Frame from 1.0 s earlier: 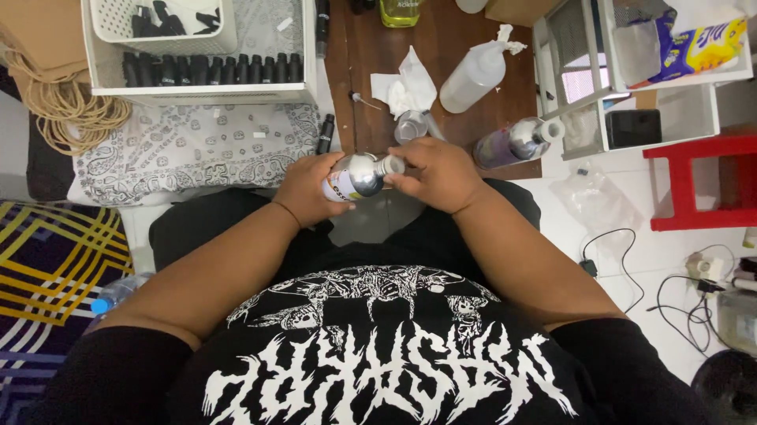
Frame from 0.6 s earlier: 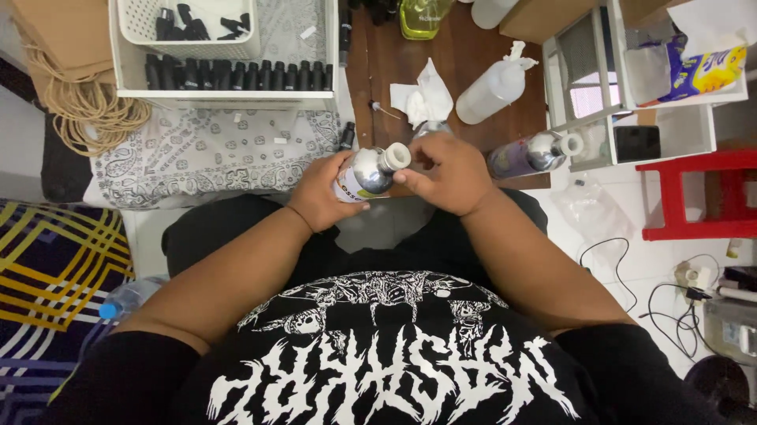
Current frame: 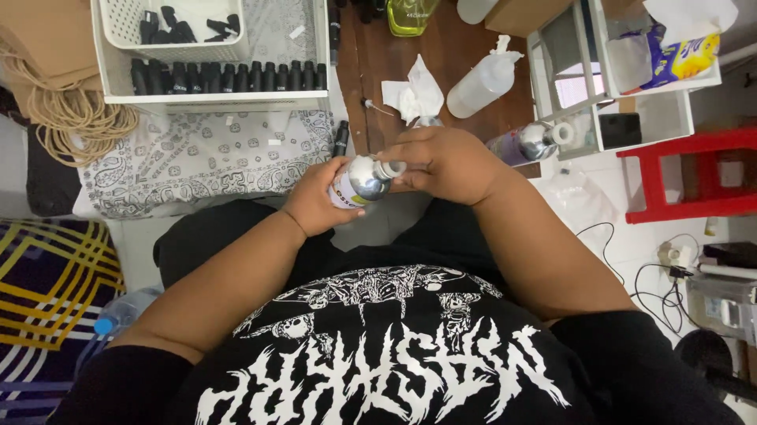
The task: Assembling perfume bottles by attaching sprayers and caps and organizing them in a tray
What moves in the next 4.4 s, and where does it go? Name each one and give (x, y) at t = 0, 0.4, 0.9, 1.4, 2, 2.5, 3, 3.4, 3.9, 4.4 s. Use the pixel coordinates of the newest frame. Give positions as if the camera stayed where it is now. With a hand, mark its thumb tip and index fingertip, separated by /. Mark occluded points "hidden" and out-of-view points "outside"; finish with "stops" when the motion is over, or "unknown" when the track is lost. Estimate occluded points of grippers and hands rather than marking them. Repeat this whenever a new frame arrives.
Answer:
right hand: (397, 182)/(382, 156) (384, 178)/(407, 162) (389, 173)/(408, 164) (386, 167)/(408, 161) (380, 183)/(378, 166) (381, 182)/(372, 166) (387, 179)/(374, 158) (382, 182)/(374, 154) (385, 176)/(386, 146) (384, 180)/(410, 167)

